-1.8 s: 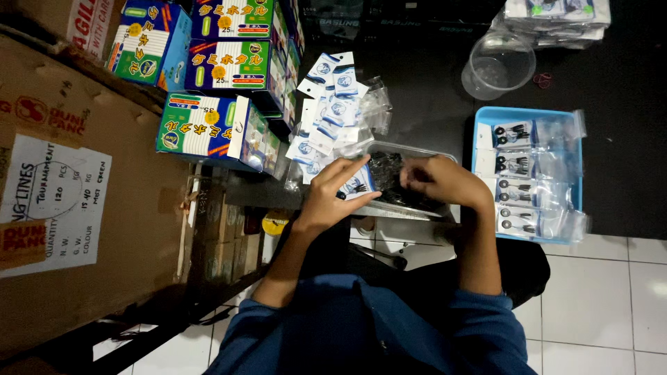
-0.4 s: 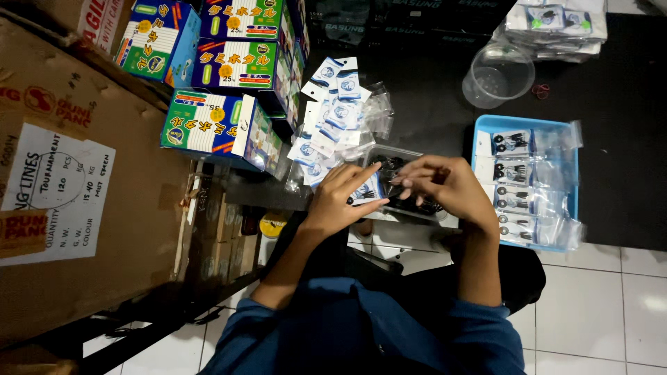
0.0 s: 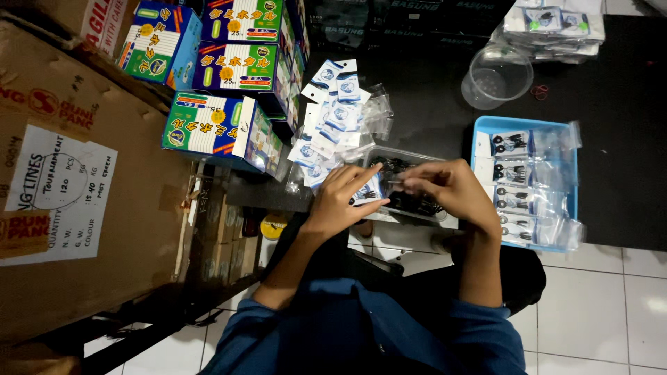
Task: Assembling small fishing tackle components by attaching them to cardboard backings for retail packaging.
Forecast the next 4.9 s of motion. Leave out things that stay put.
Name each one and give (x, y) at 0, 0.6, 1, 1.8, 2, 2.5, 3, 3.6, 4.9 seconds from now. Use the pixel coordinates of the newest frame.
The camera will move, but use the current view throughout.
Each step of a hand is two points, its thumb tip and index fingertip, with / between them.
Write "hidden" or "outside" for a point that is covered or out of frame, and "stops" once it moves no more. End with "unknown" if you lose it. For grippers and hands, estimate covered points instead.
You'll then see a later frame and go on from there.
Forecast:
clear packet with blue-white card: (368, 189) (372, 191) (374, 193) (375, 182) (375, 181) (374, 183) (395, 185) (514, 197) (511, 194)
left hand: (383, 199)/(381, 165) (386, 204)/(384, 169) (389, 206)/(386, 170) (371, 196)/(358, 152) (368, 192)/(359, 156) (368, 181)/(361, 153) (390, 184)/(387, 169) (509, 191)/(516, 179) (444, 151)/(444, 130)
right hand: (406, 184)/(399, 178) (398, 186)/(402, 169) (395, 189)/(399, 170) (398, 178)/(396, 170) (394, 179)/(395, 172) (393, 186)/(393, 175) (462, 169)/(443, 165) (567, 199)/(586, 172) (561, 133)/(590, 111)

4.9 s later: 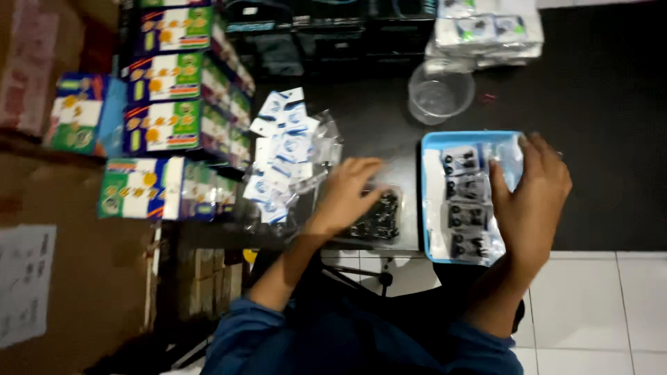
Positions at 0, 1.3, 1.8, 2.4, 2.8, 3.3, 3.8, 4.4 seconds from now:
clear packet with blue-white card: hidden hidden (285, 169) (296, 198) (311, 233) (312, 237) (317, 229) (306, 229)
left hand: (387, 186)/(386, 163) (292, 162)/(293, 161) (298, 175)/(295, 155) (284, 188)/(285, 190) (276, 197)/(307, 204) (317, 217)/(330, 205) (319, 228)/(330, 209) (317, 235)/(323, 215)
right hand: (493, 163)/(520, 138) (354, 212)/(349, 189) (350, 212)/(347, 191) (321, 214)/(320, 183) (319, 233)/(316, 228) (321, 222)/(321, 219) (325, 223)/(322, 225) (311, 248)/(301, 230)

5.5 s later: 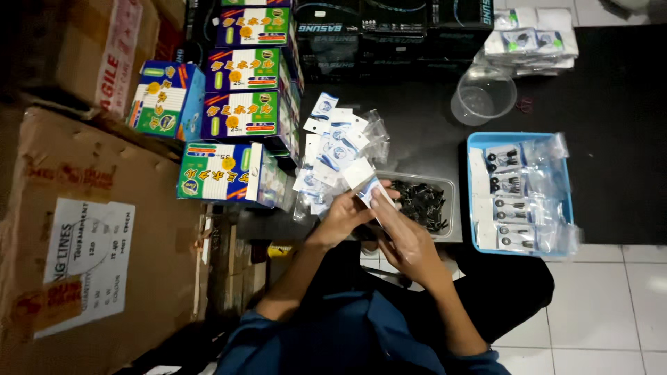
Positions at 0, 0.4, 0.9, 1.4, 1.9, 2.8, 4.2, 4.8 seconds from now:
clear packet with blue-white card: (367, 187) (359, 180) (343, 183) (338, 192) (334, 186) (347, 196) (359, 202) (366, 207)
small black tackle piece: hidden hidden hidden hidden (432, 188) (404, 206) (382, 212) (381, 215)
left hand: (380, 216)/(382, 177) (354, 183)/(359, 161) (343, 190)/(347, 169) (344, 211)/(339, 173) (340, 202)/(332, 168) (362, 216)/(349, 175) (369, 220)/(356, 184) (379, 214)/(369, 190)
right hand: (374, 233)/(367, 201) (393, 235)/(384, 205) (417, 227)/(404, 198) (423, 213)/(412, 197) (429, 190)/(434, 178) (405, 214)/(399, 197) (402, 216)/(423, 191) (390, 218)/(403, 193)

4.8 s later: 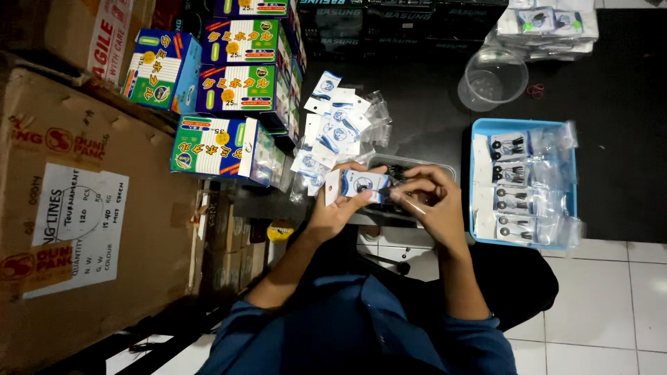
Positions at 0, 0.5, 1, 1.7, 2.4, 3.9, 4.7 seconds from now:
clear packet with blue-white card: (364, 186) (371, 188) (375, 190) (351, 175) (348, 174) (350, 178) (354, 186)
small black tackle piece: (379, 195) (383, 194) (382, 195) (359, 182) (356, 180) (358, 184) (363, 190)
left hand: (376, 193)/(368, 169) (369, 184)/(376, 170) (375, 186)/(384, 170) (350, 176)/(353, 161) (343, 171)/(344, 156) (347, 175)/(346, 161) (362, 186)/(338, 161)
right hand: (388, 199)/(403, 174) (393, 202)/(408, 175) (395, 195)/(420, 157) (408, 182)/(413, 168) (403, 193)/(405, 184) (412, 183)/(408, 176) (410, 193)/(407, 184)

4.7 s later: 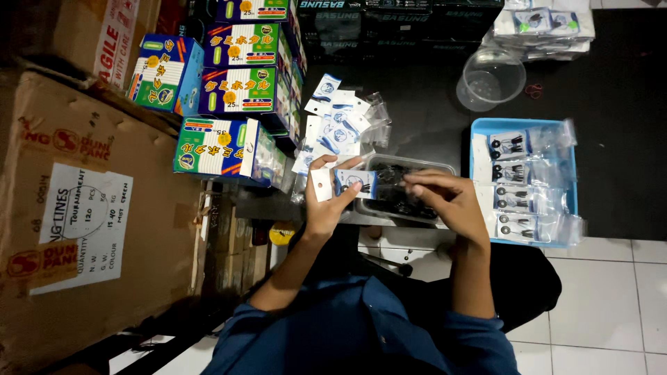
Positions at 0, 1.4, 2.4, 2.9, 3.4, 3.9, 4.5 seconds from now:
clear packet with blue-white card: (353, 184) (357, 183) (366, 191) (428, 212) (522, 229) (522, 222) (510, 221)
small black tackle piece: (363, 189) (366, 187) (370, 195) (437, 216) (531, 235) (529, 227) (520, 226)
left hand: (361, 185)/(337, 159) (366, 185)/(349, 166) (381, 192)/(372, 175) (438, 206)/(434, 200) (501, 228)/(517, 199) (504, 236)/(522, 205) (424, 209)/(430, 193)
right hand: (409, 190)/(406, 181) (392, 180)/(416, 167) (381, 188)/(405, 156) (462, 242)/(481, 207) (548, 238)/(584, 222) (547, 229)/(604, 212) (479, 222)/(478, 218)

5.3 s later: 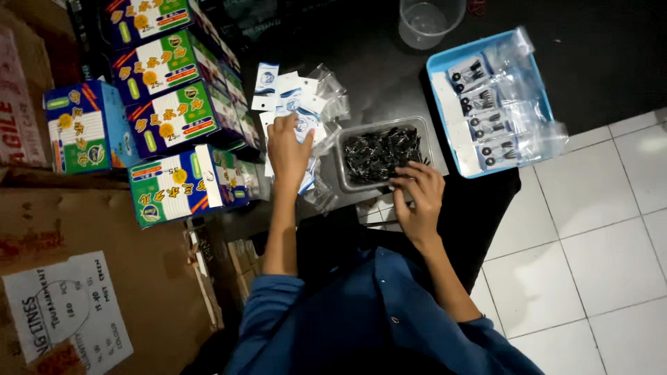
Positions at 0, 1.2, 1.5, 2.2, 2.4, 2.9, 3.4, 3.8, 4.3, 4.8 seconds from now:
clear packet with blue-white card: (302, 127) (325, 147) (341, 155) (349, 159) (354, 161) (351, 168) (354, 165) (380, 157) (368, 170) (379, 134)
left hand: (313, 134)/(298, 118) (330, 161)/(322, 151) (338, 159)/(336, 155) (354, 165)/(347, 155) (363, 167)/(356, 158) (363, 170)/(361, 161) (383, 174)/(380, 179) (378, 173)/(364, 170) (375, 198)/(377, 157) (386, 162)/(396, 126)
right hand: (397, 183)/(391, 181) (378, 179)/(382, 163) (376, 179)/(379, 175) (378, 179)/(401, 163) (375, 182)/(382, 167) (366, 191)/(364, 185) (373, 190)/(374, 187) (396, 175)/(405, 167) (376, 184)/(381, 177) (398, 147)/(416, 147)

